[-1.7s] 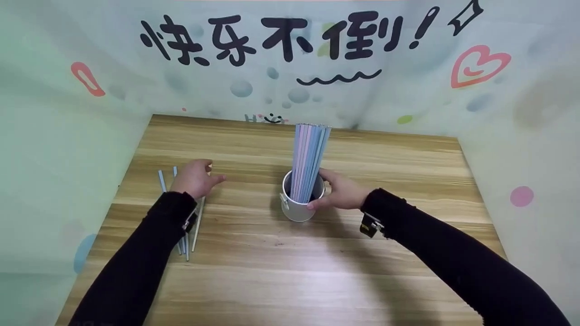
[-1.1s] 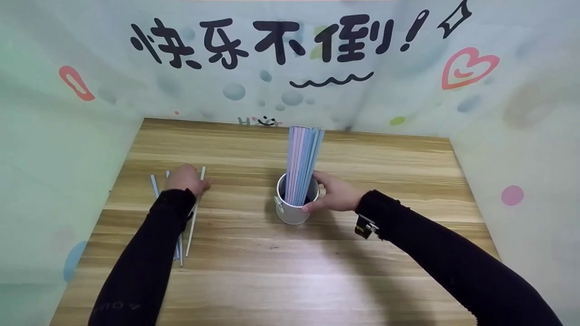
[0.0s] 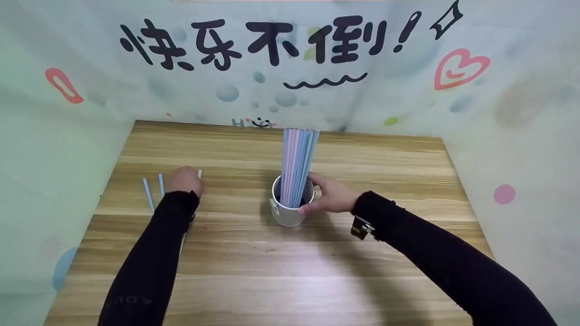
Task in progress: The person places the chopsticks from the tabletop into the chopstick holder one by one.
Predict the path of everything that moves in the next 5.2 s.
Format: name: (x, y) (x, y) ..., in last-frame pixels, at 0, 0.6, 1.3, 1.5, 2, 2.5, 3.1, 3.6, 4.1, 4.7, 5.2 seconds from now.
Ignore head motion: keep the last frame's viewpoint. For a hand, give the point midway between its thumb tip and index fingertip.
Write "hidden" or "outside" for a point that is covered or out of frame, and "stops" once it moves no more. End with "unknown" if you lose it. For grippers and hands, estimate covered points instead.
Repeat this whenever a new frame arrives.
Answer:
pale green chopstick: (190, 217) (195, 210) (199, 189) (201, 181) (209, 152) (230, 131) (251, 137) (267, 157) (273, 168) stops
left hand: (194, 180) (201, 174) (195, 150) (194, 143) (196, 118) (211, 95) (238, 104) (257, 126) (267, 143) (265, 146) (232, 145)

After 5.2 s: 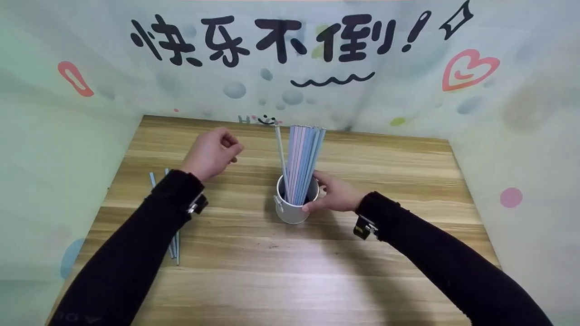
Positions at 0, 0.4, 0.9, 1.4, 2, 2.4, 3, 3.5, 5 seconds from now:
blue chopstick: (179, 238) (179, 238) (179, 238) (179, 238) (186, 216) (186, 215) (191, 193) (202, 169) (251, 126)
left hand: (238, 141) (197, 153) (178, 171) (178, 179) (182, 181) (184, 179) (189, 152) (190, 125) (232, 84)

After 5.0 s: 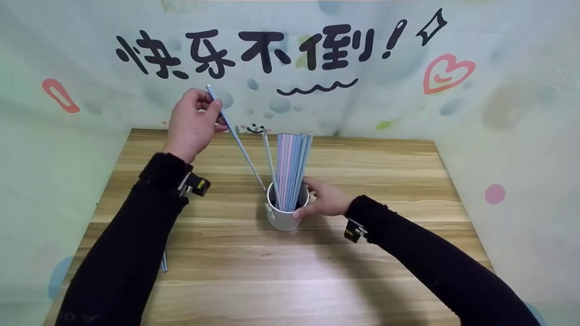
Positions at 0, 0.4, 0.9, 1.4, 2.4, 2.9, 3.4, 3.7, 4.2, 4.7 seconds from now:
blue chopstick: (236, 137) (248, 141) (260, 156) (267, 163) (269, 167) stops
left hand: (218, 96) (231, 102) (248, 117) (257, 129) (261, 140) (260, 143) (227, 146) (199, 153) (163, 166) (150, 185)

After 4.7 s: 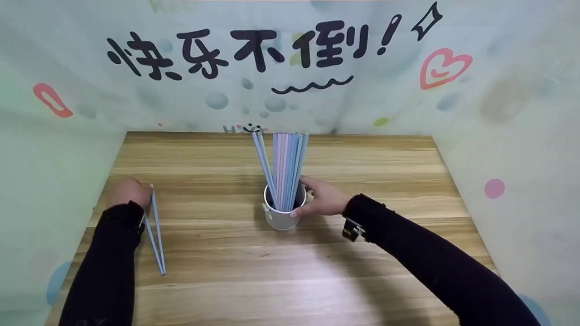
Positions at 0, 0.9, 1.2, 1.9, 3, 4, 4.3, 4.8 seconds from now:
blue chopstick: (158, 228) (156, 229) (157, 229) (160, 223) (173, 173) (187, 137) (204, 133) (231, 138)
left hand: (147, 188) (155, 193) (155, 193) (160, 183) (155, 131) (164, 92) (181, 88) (212, 96)

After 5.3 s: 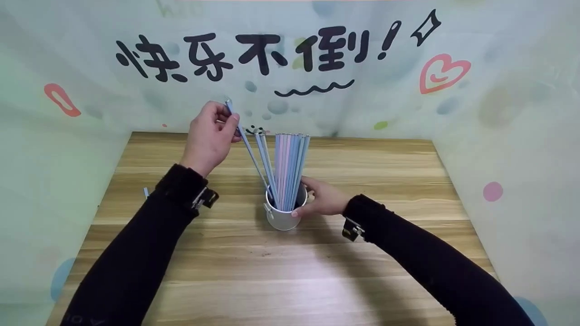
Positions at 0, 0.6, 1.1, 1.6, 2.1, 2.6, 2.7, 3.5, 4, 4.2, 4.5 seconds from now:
blue chopstick: (249, 149) (260, 162) (263, 167) (265, 170) stops
blue chopstick: (147, 193) (147, 193) (147, 193) (147, 193) (147, 193) (147, 193) (147, 193) (147, 193) (147, 193) (147, 193) (160, 228)
left hand: (234, 109) (249, 126) (253, 137) (256, 142) (253, 145) (213, 144) (202, 146) (145, 180) (147, 192) (148, 193) (152, 194)

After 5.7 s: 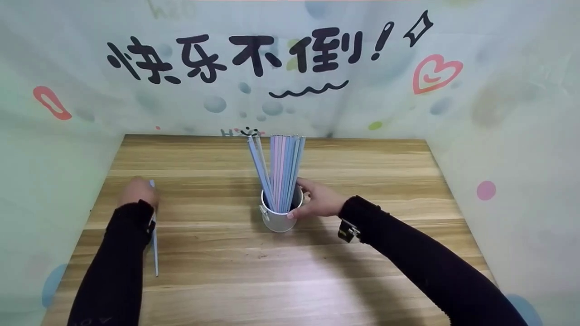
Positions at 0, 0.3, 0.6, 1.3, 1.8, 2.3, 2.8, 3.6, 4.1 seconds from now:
blue chopstick: (154, 228) (159, 214) (162, 199) (181, 160) (201, 150) (221, 144) (237, 150) (248, 165) (255, 170)
left hand: (150, 192) (153, 171) (150, 149) (163, 116) (179, 104) (199, 100) (215, 107) (232, 125) (238, 134)

